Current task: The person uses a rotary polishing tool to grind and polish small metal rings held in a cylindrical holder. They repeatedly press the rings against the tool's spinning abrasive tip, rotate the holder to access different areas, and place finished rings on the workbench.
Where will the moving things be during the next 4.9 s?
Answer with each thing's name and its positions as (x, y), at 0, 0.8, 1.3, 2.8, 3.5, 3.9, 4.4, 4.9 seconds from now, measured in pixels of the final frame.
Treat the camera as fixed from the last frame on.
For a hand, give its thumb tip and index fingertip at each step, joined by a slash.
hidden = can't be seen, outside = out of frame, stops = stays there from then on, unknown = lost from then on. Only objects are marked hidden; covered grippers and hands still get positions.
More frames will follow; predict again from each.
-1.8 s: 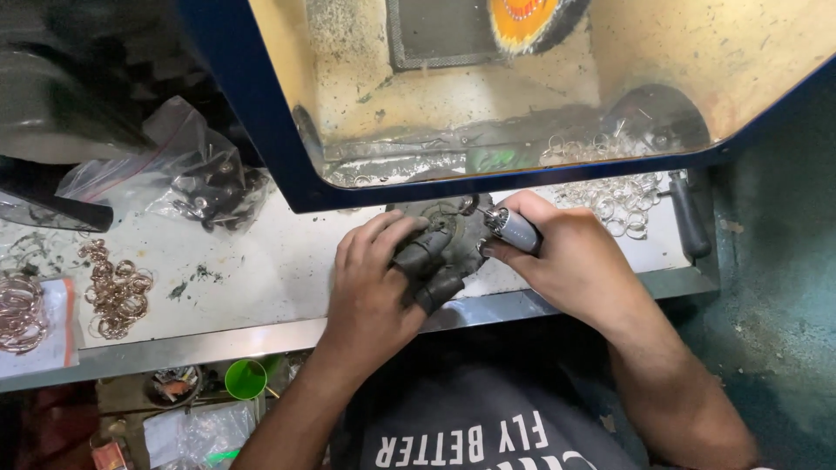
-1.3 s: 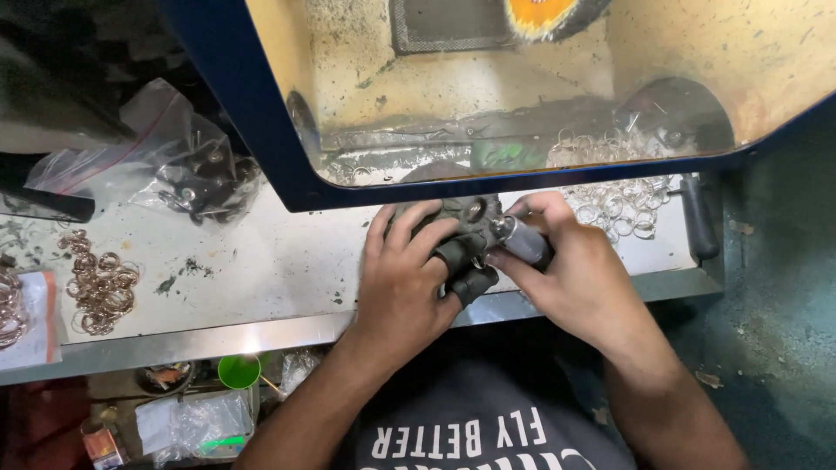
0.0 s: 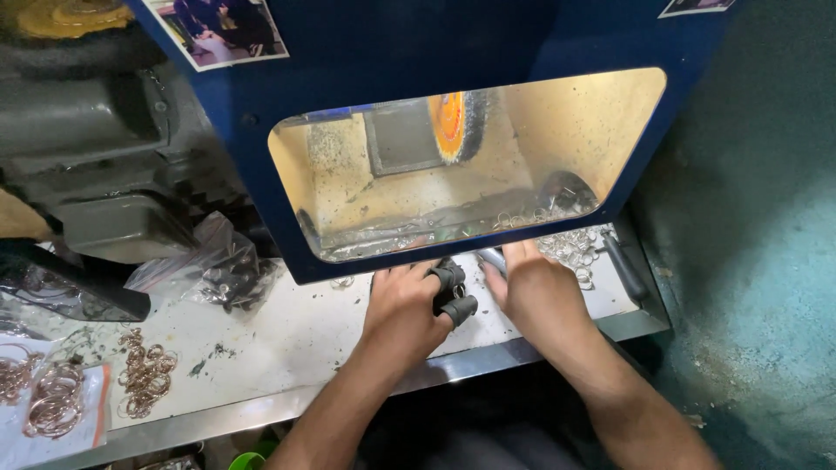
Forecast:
grey rotary polishing handpiece: (492, 260) (481, 287) (493, 304) (481, 317) stops
small silver ring: (458, 290) (442, 322) stops
left hand: (451, 302)/(444, 289) (452, 335)/(437, 311) (447, 337)/(436, 317) (444, 332)/(444, 305) (440, 331)/(441, 308) (446, 328)/(440, 304) (445, 330)/(441, 306) (443, 329)/(436, 313)
right hand: (490, 272)/(507, 242) (454, 320)/(479, 270) (492, 313)/(492, 289) (466, 329)/(475, 302) (471, 326)/(474, 300) (466, 332)/(473, 302) stops

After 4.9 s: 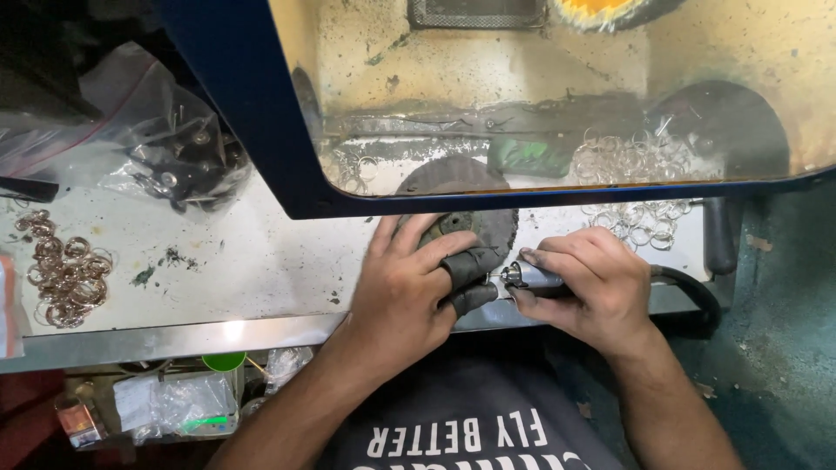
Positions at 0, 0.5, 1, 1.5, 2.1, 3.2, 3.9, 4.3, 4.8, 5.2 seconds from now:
grey rotary polishing handpiece: (534, 277) (537, 277) (538, 275) (540, 277) (537, 274) (534, 276) (622, 263) (620, 263) (620, 263) (626, 268)
left hand: (487, 286)/(482, 263) (465, 287)/(486, 261) (498, 290)/(495, 259) (496, 291)/(493, 264) (499, 291)/(495, 262) (488, 288)/(481, 264) (478, 293)/(453, 287) (470, 296)/(452, 296) (475, 305)/(460, 288) (339, 217)/(336, 205)
right hand: (509, 286)/(530, 254) (513, 283)/(532, 253) (515, 279)/(532, 253) (517, 281)/(535, 255) (513, 277)/(533, 249) (511, 283)/(529, 254) (590, 262)/(637, 249) (591, 255)/(629, 249) (596, 253)/(630, 248) (597, 258)/(634, 246)

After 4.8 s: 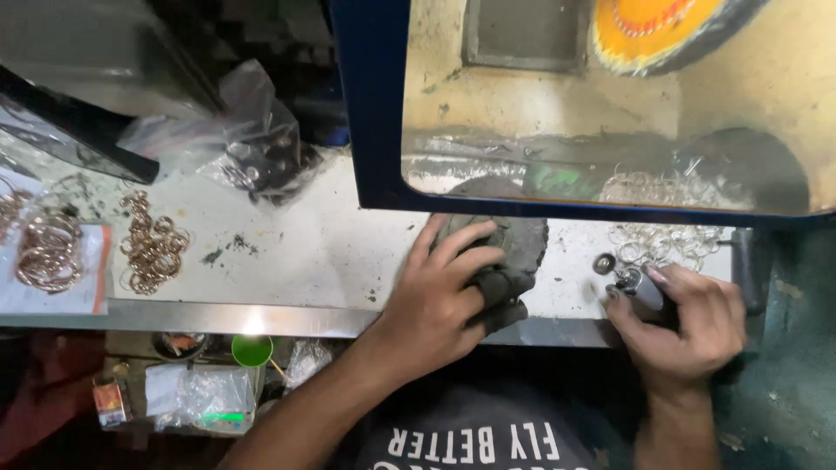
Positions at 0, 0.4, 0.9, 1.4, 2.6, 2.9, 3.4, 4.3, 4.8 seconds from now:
grey rotary polishing handpiece: (644, 291) (649, 295) (700, 304) (702, 287) (538, 267) (559, 263) (585, 271) (598, 227) (596, 232)
small silver ring: hidden hidden hidden hidden hidden (515, 280) (518, 290) (531, 286) (528, 287)
left hand: (503, 313)/(491, 296) (389, 221)/(388, 211) (446, 284)/(431, 240) (510, 322)/(516, 288) (501, 312)/(495, 271) (504, 309)/(496, 274) (520, 300)/(514, 279) (545, 307)/(529, 278) (522, 305)/(516, 284)
right hand: (621, 280)/(655, 278) (622, 284)/(658, 276) (679, 296)/(711, 284) (670, 278)/(701, 263) (538, 275)/(535, 233) (523, 269)/(550, 226) (538, 291)/(575, 229) (581, 227)/(620, 224) (573, 240)/(617, 236)

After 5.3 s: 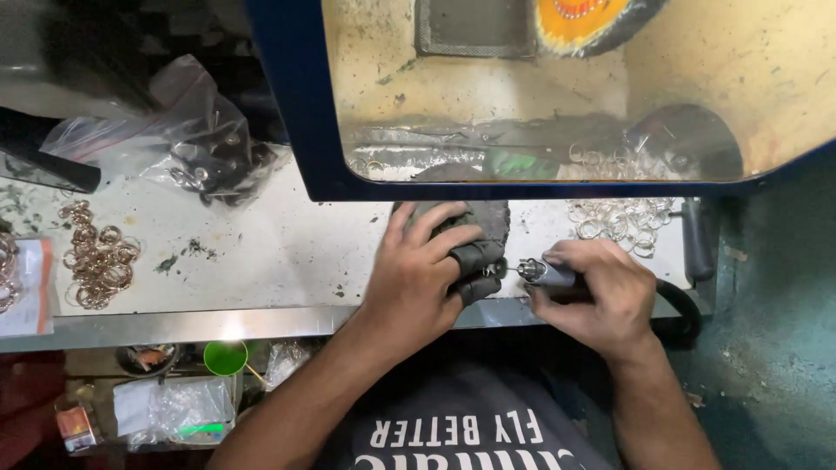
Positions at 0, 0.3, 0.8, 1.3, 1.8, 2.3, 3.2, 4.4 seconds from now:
grey rotary polishing handpiece: (551, 273) (536, 272) stops
right hand: (524, 278)/(548, 259) (515, 273)/(537, 255) (516, 272)/(539, 255) (515, 272)/(538, 253) (514, 273)/(538, 256) (513, 271)/(532, 256) (513, 275)/(544, 254) (511, 279)/(542, 255)

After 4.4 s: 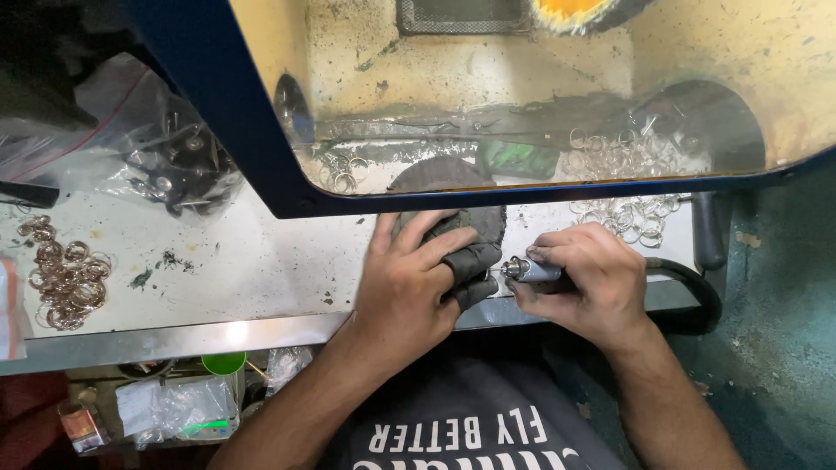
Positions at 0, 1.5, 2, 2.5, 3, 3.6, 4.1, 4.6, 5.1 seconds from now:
grey rotary polishing handpiece: (537, 270) (539, 271) (539, 272) (533, 271) (539, 271) (550, 270) (597, 255) stops
left hand: (489, 281)/(490, 256) (491, 280)/(492, 255) (494, 281)/(496, 254) (496, 280)/(499, 255) (496, 281)/(493, 257) (490, 285)/(489, 262) (485, 286)/(455, 284) (495, 289)/(490, 260) (493, 275)/(454, 267)
right hand: (510, 279)/(542, 254) (519, 274)/(540, 252) (520, 274)/(540, 255) (509, 281)/(534, 254) (514, 277)/(546, 254) (525, 277)/(559, 256) (589, 250)/(612, 246) (578, 246)/(612, 245) (581, 247)/(609, 245)

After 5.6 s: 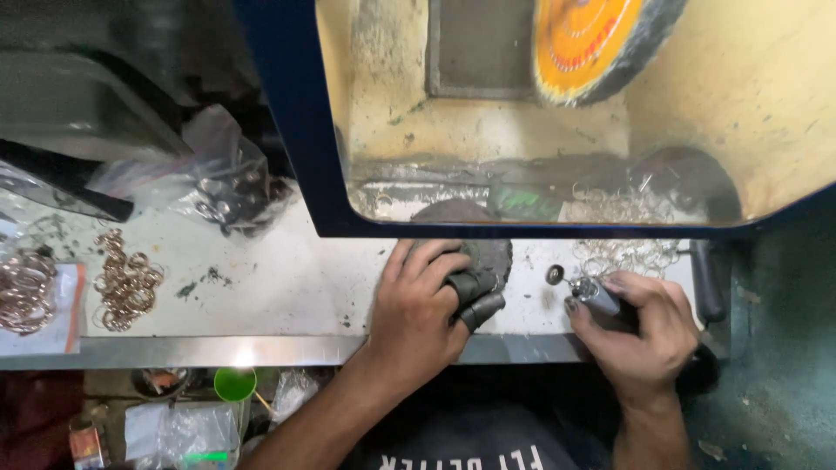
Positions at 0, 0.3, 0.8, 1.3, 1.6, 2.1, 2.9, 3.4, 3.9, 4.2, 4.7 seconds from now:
grey rotary polishing handpiece: (598, 296) (602, 301) (610, 305) (652, 299) (595, 230) (554, 270) (506, 281) (527, 272) (529, 289) (533, 289) (558, 239)
left hand: (496, 304)/(466, 296) (411, 264)/(375, 254) (391, 313)/(377, 279) (413, 338)/(410, 295) (448, 339)/(449, 306) (454, 339)/(448, 302) (447, 330)/(441, 294) (465, 323)/(459, 296) (490, 323)/(476, 294) (497, 322)/(484, 291) (503, 325)/(484, 293)
right hand: (586, 292)/(609, 291) (589, 294)/(613, 288) (592, 298)/(620, 294) (606, 288)/(652, 273) (590, 242)/(605, 205) (546, 285)/(544, 258) (490, 297)/(486, 256) (496, 295)/(523, 249) (491, 305)/(533, 259) (504, 303)/(544, 269) (544, 247)/(581, 249)

